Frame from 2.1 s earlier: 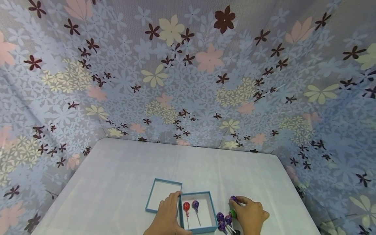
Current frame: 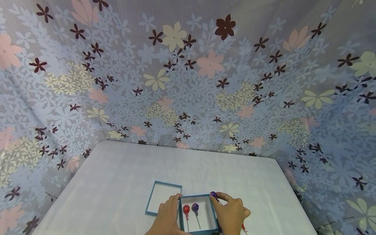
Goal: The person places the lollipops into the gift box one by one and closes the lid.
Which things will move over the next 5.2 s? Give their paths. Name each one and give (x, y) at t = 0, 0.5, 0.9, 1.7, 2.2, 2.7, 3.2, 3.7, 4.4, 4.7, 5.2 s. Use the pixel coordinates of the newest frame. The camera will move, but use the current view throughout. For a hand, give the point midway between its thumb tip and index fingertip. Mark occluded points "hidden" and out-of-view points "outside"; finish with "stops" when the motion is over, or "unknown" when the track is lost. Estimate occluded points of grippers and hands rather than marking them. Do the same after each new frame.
purple lollipop: (214, 195) (208, 196) (203, 196) (198, 197) (199, 199) (199, 201) stops
right hand: (219, 194) (213, 195) (209, 195) (203, 195) (203, 198) (202, 201) (203, 200) stops

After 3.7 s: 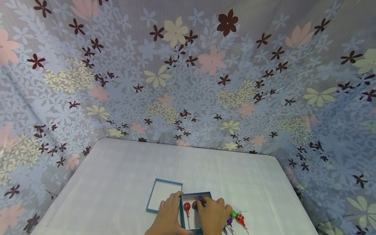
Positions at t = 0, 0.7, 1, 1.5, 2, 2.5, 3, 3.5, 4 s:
right hand: (204, 199) (205, 199) (205, 200) (205, 201) (204, 202) (204, 201) (211, 194) (216, 193) (230, 197)

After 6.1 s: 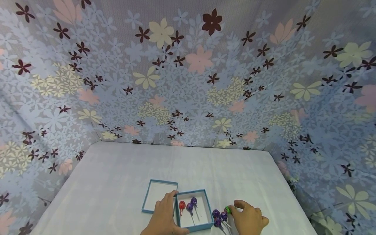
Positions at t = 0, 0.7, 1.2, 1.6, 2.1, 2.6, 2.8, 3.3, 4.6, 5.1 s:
red lollipop: (235, 214) (235, 214) (237, 213) (238, 212) (236, 213) (236, 213) (237, 211) (230, 201) (199, 193) (196, 197)
right hand: (237, 205) (235, 206) (241, 209) (240, 213) (240, 214) (240, 214) (241, 212) (235, 201) (204, 192) (200, 194)

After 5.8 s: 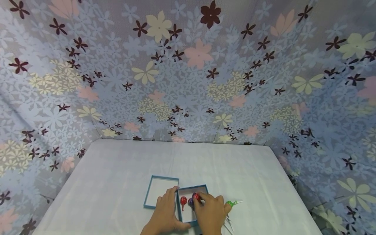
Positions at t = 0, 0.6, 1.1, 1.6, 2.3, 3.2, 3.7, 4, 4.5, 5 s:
right hand: (201, 196) (203, 196) (204, 199) (205, 200) (216, 187) (233, 196) (233, 201) (235, 202) (233, 203) (232, 204)

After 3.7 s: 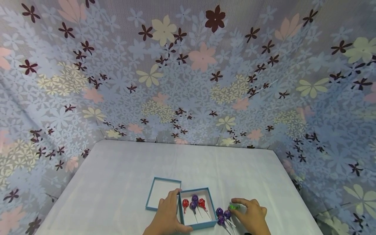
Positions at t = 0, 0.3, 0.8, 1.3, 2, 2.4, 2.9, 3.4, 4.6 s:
green lollipop: (232, 208) (232, 208) (231, 207) (231, 208) (232, 208) (231, 207) (229, 200) (225, 196) (204, 192)
right hand: (235, 205) (238, 206) (235, 207) (235, 208) (235, 208) (236, 207) (234, 200) (230, 195) (209, 191)

